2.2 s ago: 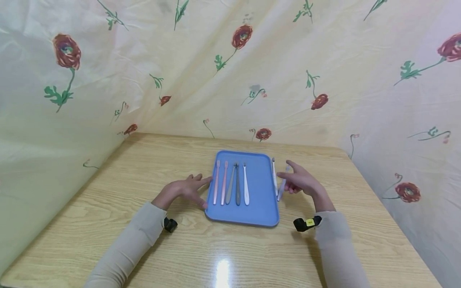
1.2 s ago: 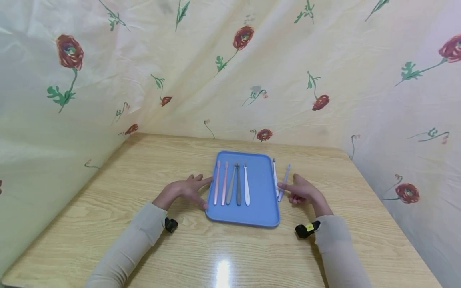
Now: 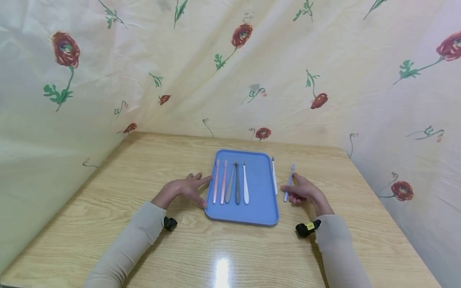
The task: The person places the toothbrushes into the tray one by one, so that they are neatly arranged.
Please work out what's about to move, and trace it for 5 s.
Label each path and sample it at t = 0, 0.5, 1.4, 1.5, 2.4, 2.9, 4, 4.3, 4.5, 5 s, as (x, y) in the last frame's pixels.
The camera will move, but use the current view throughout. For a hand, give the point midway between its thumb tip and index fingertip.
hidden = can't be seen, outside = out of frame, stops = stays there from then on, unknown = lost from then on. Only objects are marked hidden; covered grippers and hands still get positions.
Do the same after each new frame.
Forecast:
light purple toothbrush: (290, 183) (289, 183) (292, 174) (291, 173) (281, 169) (271, 168) (256, 177) (255, 179) stops
right hand: (295, 180) (295, 181) (297, 171) (297, 170) (287, 165) (277, 165) (262, 173) (261, 176) stops

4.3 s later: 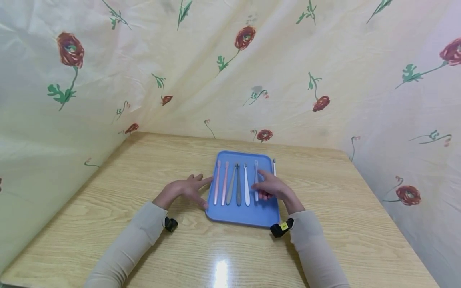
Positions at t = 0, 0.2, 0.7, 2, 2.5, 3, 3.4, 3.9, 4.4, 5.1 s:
white toothbrush: (275, 170) (275, 170) (275, 170) (275, 170) (275, 170) (275, 170) (275, 170) (275, 170) (275, 177) (283, 179)
right hand: (262, 177) (261, 178) (261, 181) (282, 169) (291, 171) (293, 175) (292, 176) (292, 178) (293, 179) (301, 182)

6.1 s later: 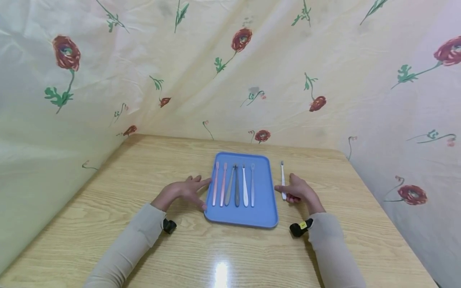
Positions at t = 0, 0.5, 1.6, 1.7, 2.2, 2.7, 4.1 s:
white toothbrush: (283, 180) (286, 181) (283, 171) (282, 170) (274, 170) (267, 174) (262, 186)
right hand: (291, 180) (291, 180) (289, 169) (288, 169) (280, 168) (272, 172) (269, 182)

